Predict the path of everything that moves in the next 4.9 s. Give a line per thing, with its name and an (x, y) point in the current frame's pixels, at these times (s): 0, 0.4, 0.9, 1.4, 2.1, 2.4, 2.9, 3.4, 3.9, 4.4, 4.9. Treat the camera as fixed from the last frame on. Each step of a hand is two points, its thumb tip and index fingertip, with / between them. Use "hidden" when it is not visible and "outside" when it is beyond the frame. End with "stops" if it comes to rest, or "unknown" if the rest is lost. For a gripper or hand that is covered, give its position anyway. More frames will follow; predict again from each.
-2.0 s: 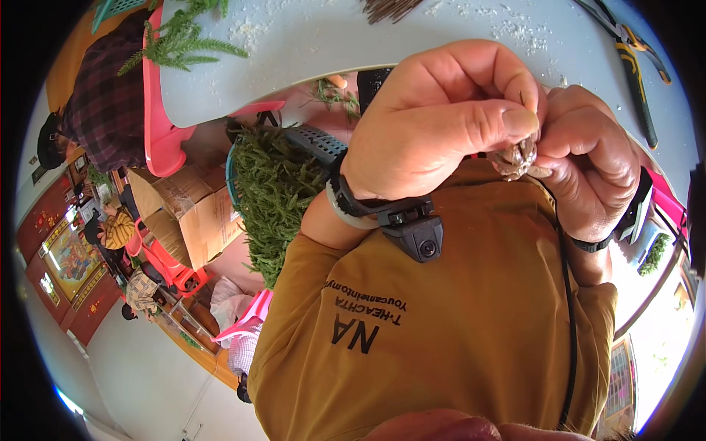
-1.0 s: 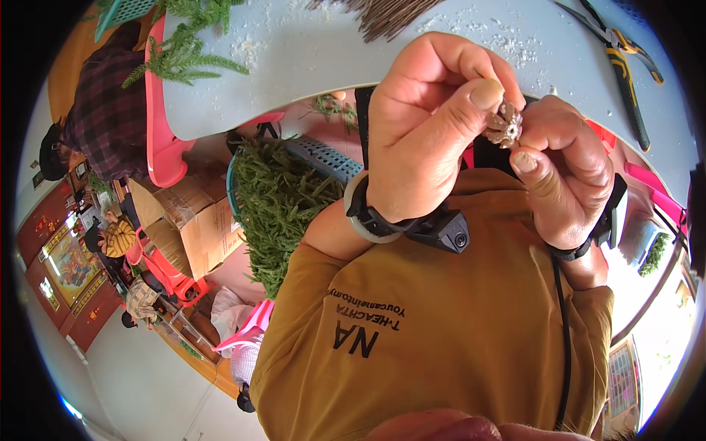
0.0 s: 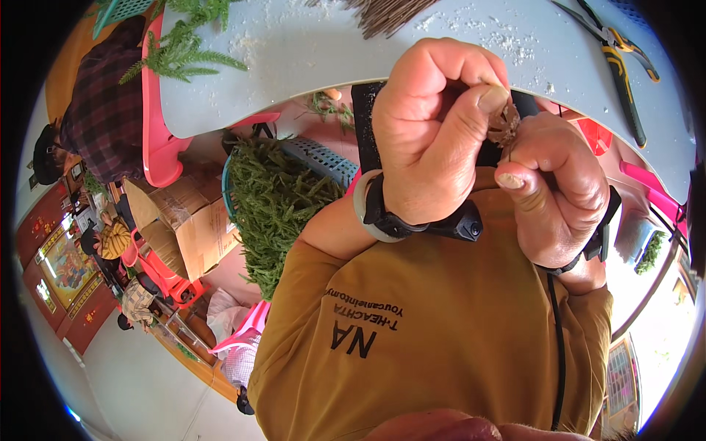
small brown pine cone: (504, 126) (504, 127) (517, 142) (516, 138) (520, 133) (525, 136) (526, 140) (528, 147) (530, 155) (528, 158) (527, 147)
thin brown wire: (510, 152) (512, 154) hidden hidden hidden hidden hidden hidden hidden (555, 193) (552, 165)
left hand: (499, 93)/(491, 79) (502, 90)/(500, 76) (522, 112)/(516, 99) (508, 108)/(503, 105) (496, 123)/(491, 111) (504, 140)/(493, 125) (513, 142)/(505, 130) (517, 147)/(520, 140) (519, 148)/(511, 134) (518, 138)/(509, 127) (516, 116)/(503, 114)
right hand: (497, 182)/(518, 174) (521, 183)/(535, 167) (519, 176)/(526, 117) (505, 171)/(521, 126) (512, 167)/(525, 129) (513, 172)/(525, 133) (516, 169)/(526, 134) (505, 192)/(522, 137) (495, 185)/(533, 131) (507, 188)/(538, 146) (515, 164)/(533, 137)

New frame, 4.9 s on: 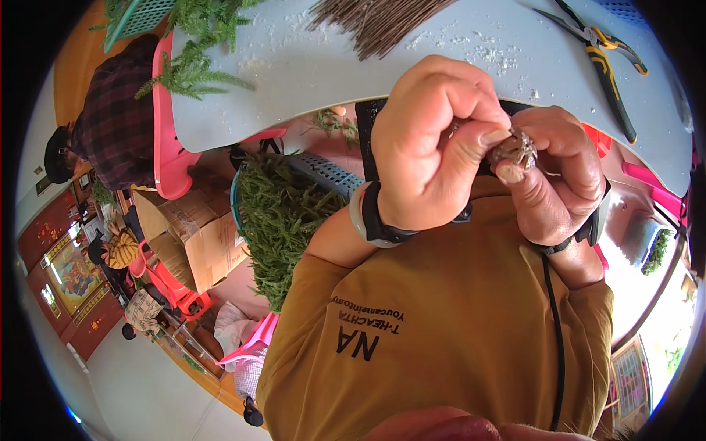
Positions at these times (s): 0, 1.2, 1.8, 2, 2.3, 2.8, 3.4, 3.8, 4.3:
small brown pine cone: (513, 152) (528, 137) (497, 134) (503, 153) (509, 176) (514, 182) (499, 179) (496, 179) (500, 192)
yellow and black pliers: (596, 45) (596, 45) (596, 45) (596, 45) (596, 45) (619, 63) (615, 166) (612, 178) (612, 170)
thin brown wire: (537, 168) (555, 174) (533, 163) (551, 165) (543, 200) (538, 196) (517, 152) (520, 153) (523, 168)
left hand: (501, 124)/(488, 123) (526, 165)/(525, 108) (501, 153)/(517, 95) (507, 174)/(526, 124) (502, 199)/(537, 141) (487, 183)/(525, 135) (497, 205)/(506, 152) (496, 196)/(516, 161) (480, 165)/(516, 154)
right hand: (503, 169)/(518, 142) (515, 165)/(538, 124) (599, 137)/(631, 109) (613, 112)/(628, 74) (616, 88)/(625, 50) (629, 112)/(631, 79) (635, 239)/(638, 138) (643, 246)/(627, 131) (638, 239)/(636, 133)

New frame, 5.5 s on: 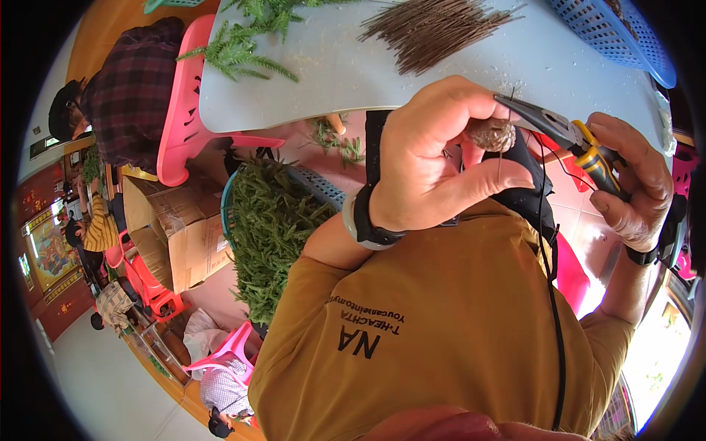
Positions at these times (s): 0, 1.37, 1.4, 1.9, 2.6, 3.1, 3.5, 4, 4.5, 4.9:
small brown pine cone: (492, 135) (498, 132) (497, 132) (487, 123) (493, 124) (487, 121) (490, 130) (484, 135) (473, 119) (456, 119)
yellow and black pliers: (577, 141) (582, 152) (581, 152) (582, 179) (581, 177) (576, 162) (576, 159) (566, 158) (566, 144) (564, 162)
thin brown wire: (509, 115) (509, 116) (508, 116) (512, 107) (518, 107) (521, 110) (517, 103) (501, 95) (491, 89) (473, 85)
left hand: (520, 166)/(504, 121) (500, 140)/(522, 121) (501, 140)/(520, 120) (502, 140)/(510, 115) (504, 138)/(506, 107) (495, 135)/(502, 103) (491, 143)/(498, 107) (481, 139)/(484, 106) (471, 125)/(474, 93) (463, 127)/(447, 91)
right hand: (595, 206)/(603, 135) (587, 204)/(605, 144) (587, 205)/(605, 145) (590, 210)/(614, 168) (590, 206)/(611, 168) (592, 236)/(602, 163) (592, 224)/(599, 152) (586, 217)/(588, 150) (593, 209)/(584, 143) (580, 241)/(592, 160)

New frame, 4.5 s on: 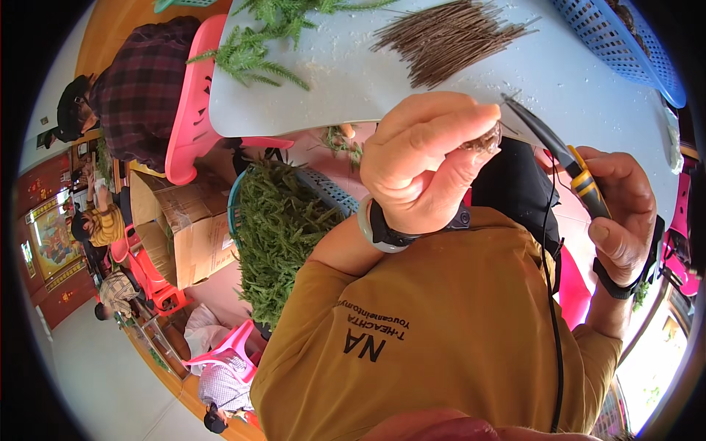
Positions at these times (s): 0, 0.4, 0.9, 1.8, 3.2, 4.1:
small brown pine cone: (483, 140) (466, 139) (491, 139) (491, 134) (493, 139) hidden
yellow and black pliers: (574, 166) (572, 186) (572, 184) stops
thin brown wire: (503, 108) (485, 104) (495, 105) (498, 108) (499, 108) (511, 122)
left hand: (481, 146)/(486, 115) (473, 146)/(459, 112) (477, 135)/(481, 124) (479, 133)/(476, 127) (479, 135)/(482, 129) (492, 142)/(495, 138)
right hand: (596, 232)/(591, 164) (582, 263)/(599, 182) (573, 253)/(599, 186) (575, 260)/(599, 189) (574, 243)/(593, 177) (576, 242)/(598, 186)

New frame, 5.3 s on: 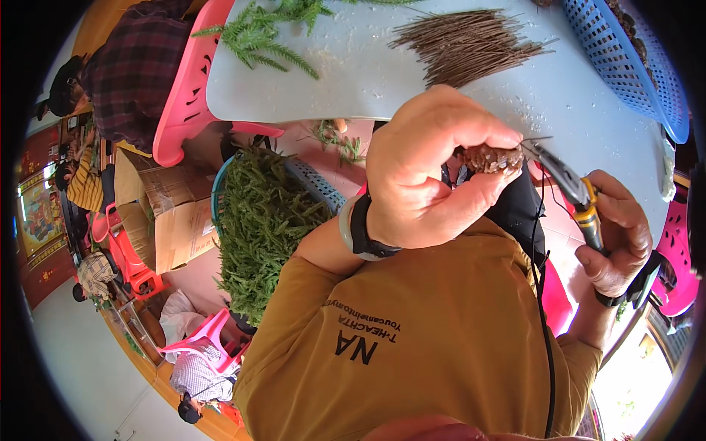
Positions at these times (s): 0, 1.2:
small brown pine cone: (492, 158) (507, 167)
yellow and black pliers: (580, 195) (571, 180)
thin brown wire: (531, 139) (521, 121)
left hand: (495, 170)/(502, 137) (496, 156)/(517, 143)
right hand: (577, 261)/(602, 203) (578, 255)/(594, 182)

